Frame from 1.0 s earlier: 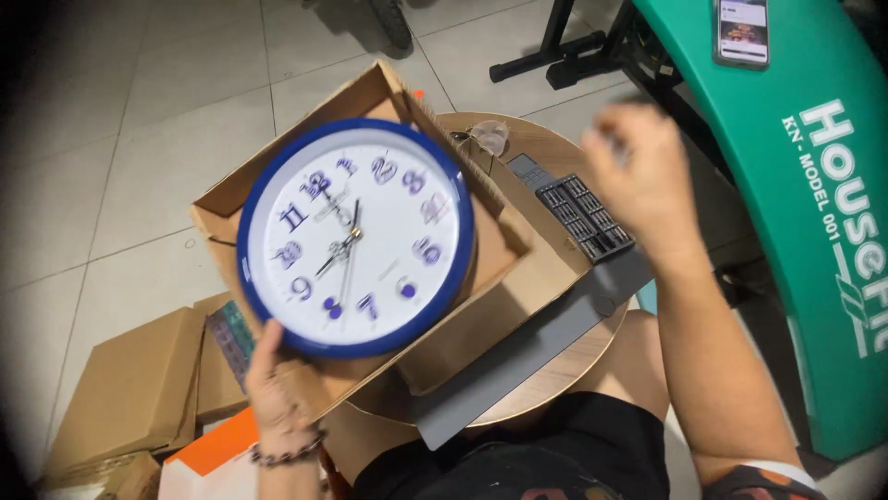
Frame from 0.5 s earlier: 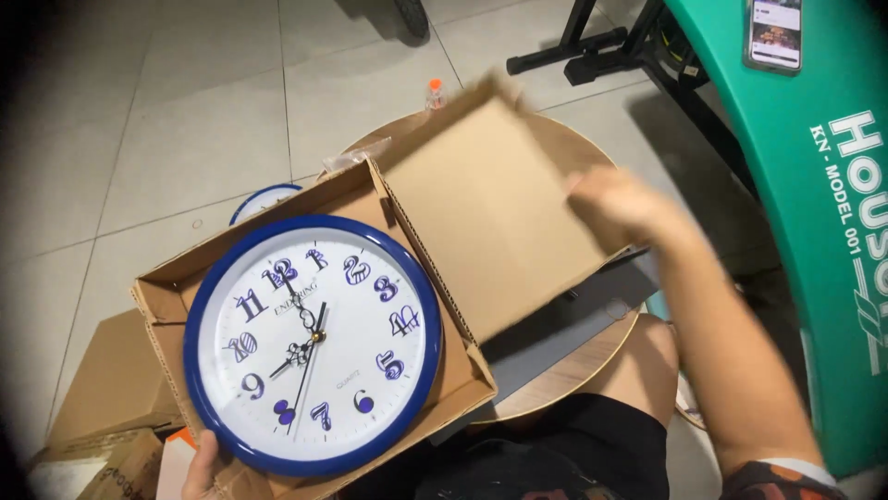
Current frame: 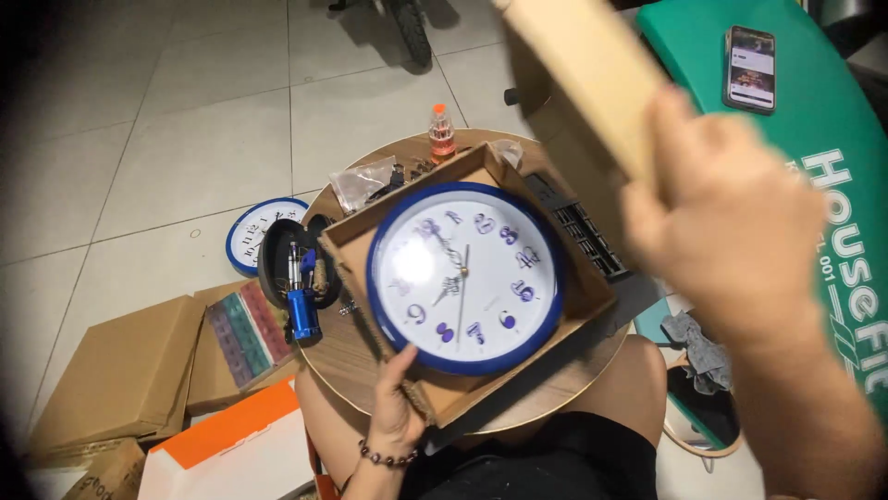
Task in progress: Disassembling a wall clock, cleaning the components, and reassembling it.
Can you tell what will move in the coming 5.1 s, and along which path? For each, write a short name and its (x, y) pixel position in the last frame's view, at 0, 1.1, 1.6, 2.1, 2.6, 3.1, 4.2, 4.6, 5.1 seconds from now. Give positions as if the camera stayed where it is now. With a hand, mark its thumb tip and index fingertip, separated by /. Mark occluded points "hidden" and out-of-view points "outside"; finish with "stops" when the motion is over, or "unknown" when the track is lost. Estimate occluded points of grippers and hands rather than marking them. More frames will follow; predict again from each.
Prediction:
plain cardboard box lid: (583, 90) (461, 289) (463, 272) (482, 286) (486, 289) (490, 285) (505, 349) (484, 344) (407, 274)
left hand: (416, 347)/(418, 315) (381, 328)/(400, 314) (359, 309)/(372, 297) (383, 337)/(387, 299) (400, 318)/(383, 290) (407, 350)/(402, 310) (409, 322)/(391, 266) (404, 256)/(399, 206) (343, 386)/(337, 376)
right hand: (630, 182)/(677, 115) (563, 299)/(556, 273) (568, 286)/(565, 263) (583, 312)/(571, 275) (582, 323)/(586, 285) (600, 333)/(598, 291) unknown

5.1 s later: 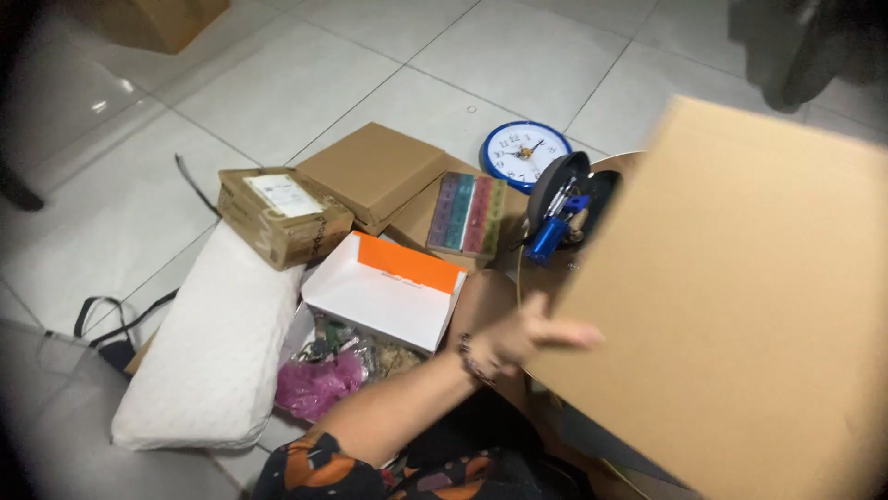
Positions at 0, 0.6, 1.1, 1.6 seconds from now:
plain cardboard box lid: (735, 306) (372, 127) (363, 161) (340, 159)
left hand: (586, 336)/(556, 317) (366, 156)/(374, 152) (347, 174)/(352, 179) (334, 181)/(336, 205)

